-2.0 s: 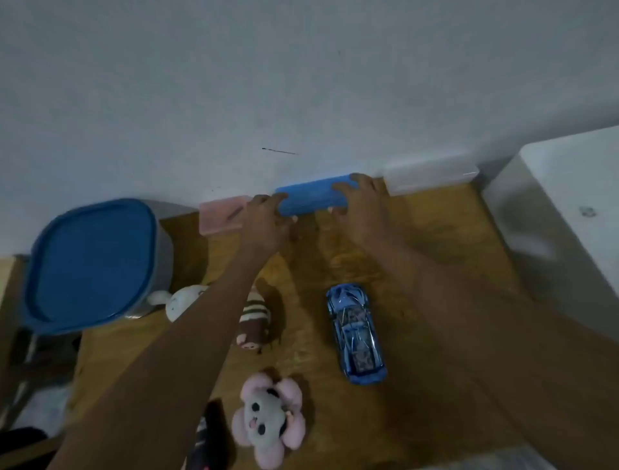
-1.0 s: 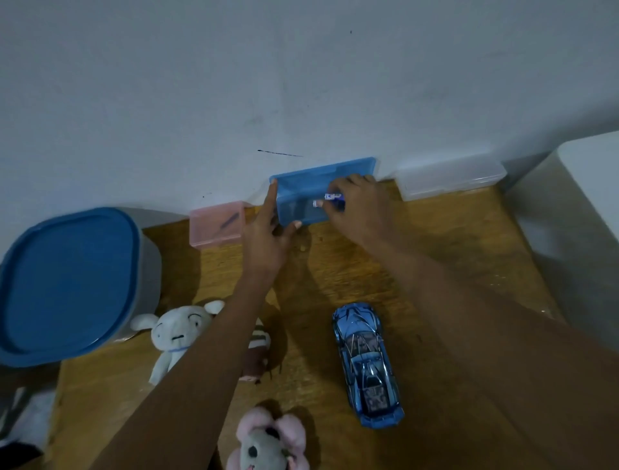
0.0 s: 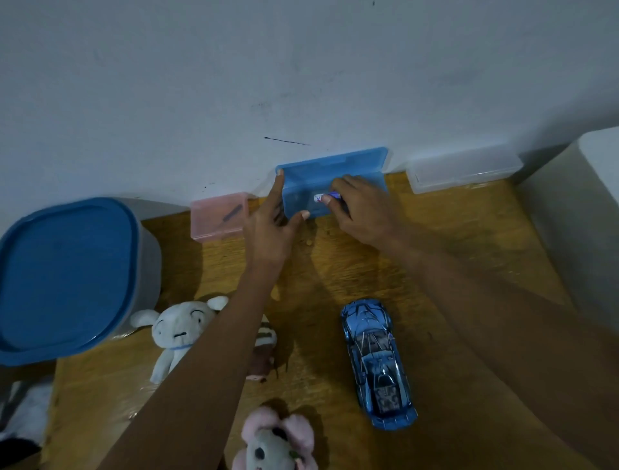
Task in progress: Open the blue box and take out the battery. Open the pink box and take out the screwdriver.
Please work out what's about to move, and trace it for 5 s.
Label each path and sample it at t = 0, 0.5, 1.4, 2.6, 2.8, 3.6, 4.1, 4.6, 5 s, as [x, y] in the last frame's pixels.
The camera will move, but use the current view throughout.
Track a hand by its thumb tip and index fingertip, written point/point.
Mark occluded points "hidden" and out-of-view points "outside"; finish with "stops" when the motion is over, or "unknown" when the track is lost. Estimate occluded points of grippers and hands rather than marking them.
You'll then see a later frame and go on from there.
blue plastic box: [332, 182] [334, 185] [333, 184] [331, 193] stops
bunch of blue-and-white batteries: [327, 198] [358, 224] [358, 233] [365, 228] stops
left hand: [306, 211]/[274, 171] [306, 215]/[275, 174] [306, 210]/[273, 170] [297, 205]/[289, 190] [250, 200]/[241, 184] [213, 237]/[194, 209] [200, 229]/[161, 188] [209, 233]/[173, 195] [195, 221]/[175, 199]
right hand: [325, 196]/[333, 196] [345, 223]/[357, 225] [348, 225]/[351, 220] [358, 203]/[358, 187] [320, 195]/[322, 178] [225, 224]/[224, 204] [224, 195]/[232, 188] [231, 227]/[229, 212] [219, 198]/[232, 190]

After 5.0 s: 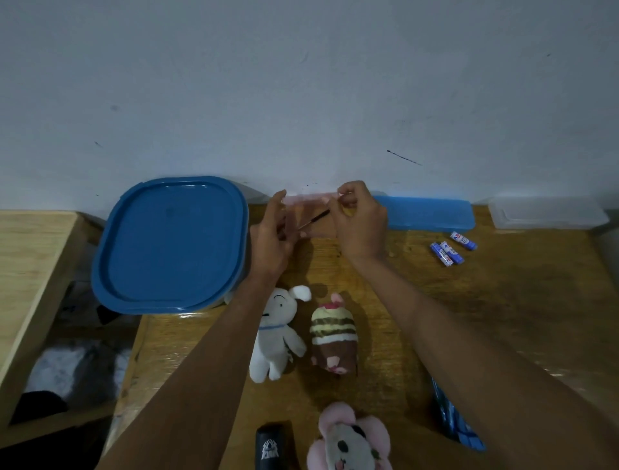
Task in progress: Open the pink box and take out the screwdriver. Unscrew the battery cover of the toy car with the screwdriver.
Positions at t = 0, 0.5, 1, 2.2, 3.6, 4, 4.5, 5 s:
blue toy car: [455, 417] [455, 417] [455, 417] [455, 417] [469, 382] [515, 366] [616, 392] outside
small screwdriver: [314, 219] [314, 219] [316, 219] [326, 218] [568, 302] outside outside outside
black battery cover: hidden hidden hidden hidden hidden hidden [592, 369] [614, 347]
left hand: [294, 214]/[280, 191] [295, 219]/[275, 184] [296, 227]/[277, 184] [301, 232]/[296, 209] [508, 410]/[477, 323] [548, 359]/[521, 288] [580, 358]/[611, 310] [609, 357]/[607, 297]
right hand: [329, 197]/[340, 192] [336, 195]/[343, 181] [321, 219]/[329, 213] [329, 223]/[325, 213] [607, 327]/[609, 319] outside outside outside

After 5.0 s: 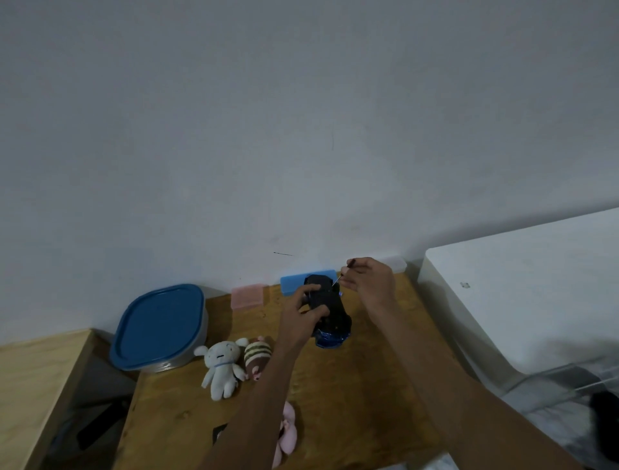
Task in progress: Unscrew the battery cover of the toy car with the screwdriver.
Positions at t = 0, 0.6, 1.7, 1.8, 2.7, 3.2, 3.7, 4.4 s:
blue toy car: [328, 310] [326, 310] [319, 301] [319, 301] [323, 302] [323, 303] [324, 304] [317, 303]
small screwdriver: [345, 270] [336, 276] [324, 261] stops
black battery cover: [328, 305] [324, 304] [314, 293] [314, 293] [316, 293] [315, 293] [316, 295] [310, 295]
left hand: [327, 309]/[321, 288] [323, 309]/[319, 286] [322, 299]/[310, 282] [321, 300]/[310, 282] [329, 301]/[313, 282] [328, 302]/[313, 284] [332, 303]/[314, 285] [325, 306]/[307, 286]
right hand: [343, 272]/[347, 268] [341, 273]/[342, 269] [327, 261]/[330, 254] [327, 263]/[330, 255] [324, 262]/[326, 250] [325, 265]/[325, 249] [324, 262]/[326, 254] [333, 259]/[333, 247]

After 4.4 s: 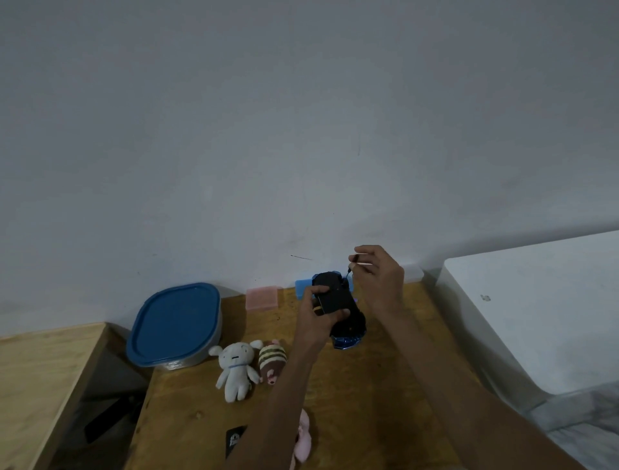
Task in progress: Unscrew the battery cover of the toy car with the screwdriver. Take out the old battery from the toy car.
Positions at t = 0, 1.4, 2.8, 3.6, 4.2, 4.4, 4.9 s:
blue toy car: [339, 309] [334, 328] [323, 338] [332, 325] [333, 330] stops
small screwdriver: [349, 269] [393, 386] stops
black battery cover: [337, 301] [334, 323] [367, 385] stops
bunch of blue-and-white batteries: hidden hidden [324, 334] [332, 322] [333, 325] [338, 328] [341, 319]
left hand: [346, 312]/[329, 291] [341, 337]/[327, 312] [334, 358]/[316, 315] [346, 349]/[325, 305] [345, 353]/[326, 309] [341, 354]/[324, 307] [346, 356]/[330, 305]
right hand: [356, 265]/[357, 253] [341, 305]/[339, 301] [365, 367]/[366, 364] [339, 308]/[345, 311] [334, 305]/[340, 305] [339, 304]/[338, 299] [331, 324]/[335, 321]

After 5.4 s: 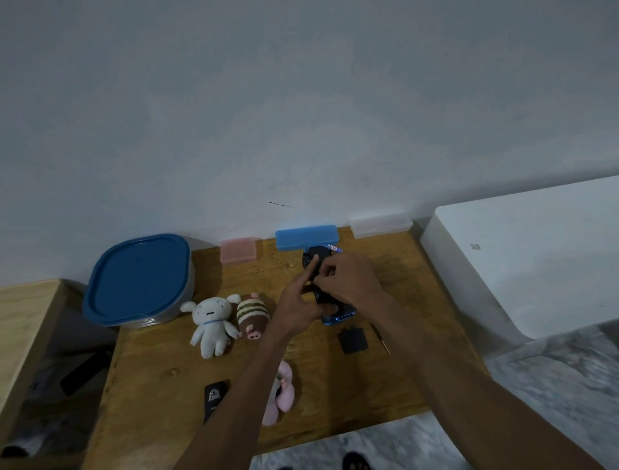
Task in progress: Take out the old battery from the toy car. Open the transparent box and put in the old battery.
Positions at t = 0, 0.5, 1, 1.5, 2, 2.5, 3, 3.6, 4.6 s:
blue toy car: [327, 286] [324, 280] [318, 276] [318, 268] [326, 265] [326, 265] [322, 279] [318, 321] [309, 296]
bunch of blue-and-white batteries: [330, 263] [334, 253] [347, 272] [336, 275] [356, 264] [359, 265] [363, 260] [367, 290] [408, 231]
left hand: [333, 314]/[316, 260] [326, 308]/[308, 254] [324, 304]/[302, 249] [334, 301]/[305, 248] [341, 298]/[312, 242] [338, 297]/[310, 241] [327, 307]/[305, 253] [316, 347]/[308, 295] [367, 238]/[362, 220]
right hand: [317, 276]/[320, 274] [335, 251]/[330, 248] [330, 272]/[333, 272] [322, 273]/[325, 272] [344, 261]/[347, 264] [340, 260]/[347, 261] [358, 249]/[349, 252] [357, 288]/[351, 285] [393, 230]/[401, 216]

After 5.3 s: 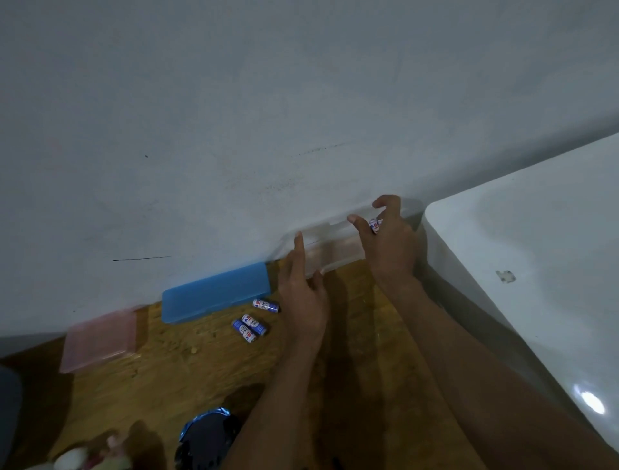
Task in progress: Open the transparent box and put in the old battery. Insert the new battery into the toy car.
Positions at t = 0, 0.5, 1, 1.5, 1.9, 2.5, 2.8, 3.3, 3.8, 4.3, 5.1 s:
blue toy car: [206, 442] [206, 442] [206, 442] [206, 442] [206, 442] [206, 442] [206, 442] outside outside outside outside
bunch of blue-and-white batteries: [254, 322] [254, 322] [254, 322] [254, 322] [254, 322] [254, 322] [254, 322] [235, 336] [228, 347] [258, 325] [158, 460]
bunch of blue-and-white batteries: [375, 225] [364, 233] [354, 240] [344, 247] stops
left hand: [319, 271]/[295, 232] [316, 272]/[293, 232] [315, 271]/[294, 230] [318, 270]/[285, 245] [319, 264]/[303, 237] [316, 267]/[309, 245] [244, 323]/[248, 312] outside/[204, 413] outside/[203, 423] outside/[190, 418] outside/[122, 410]
right hand: [353, 213]/[375, 203] [320, 239]/[332, 238] [320, 243]/[328, 240] [339, 232]/[344, 225] [351, 248]/[356, 238] [351, 242]/[359, 232] [271, 295]/[280, 284] [225, 338]/[236, 311] [227, 348]/[241, 329] [252, 327]/[254, 322] [125, 445]/[156, 463]

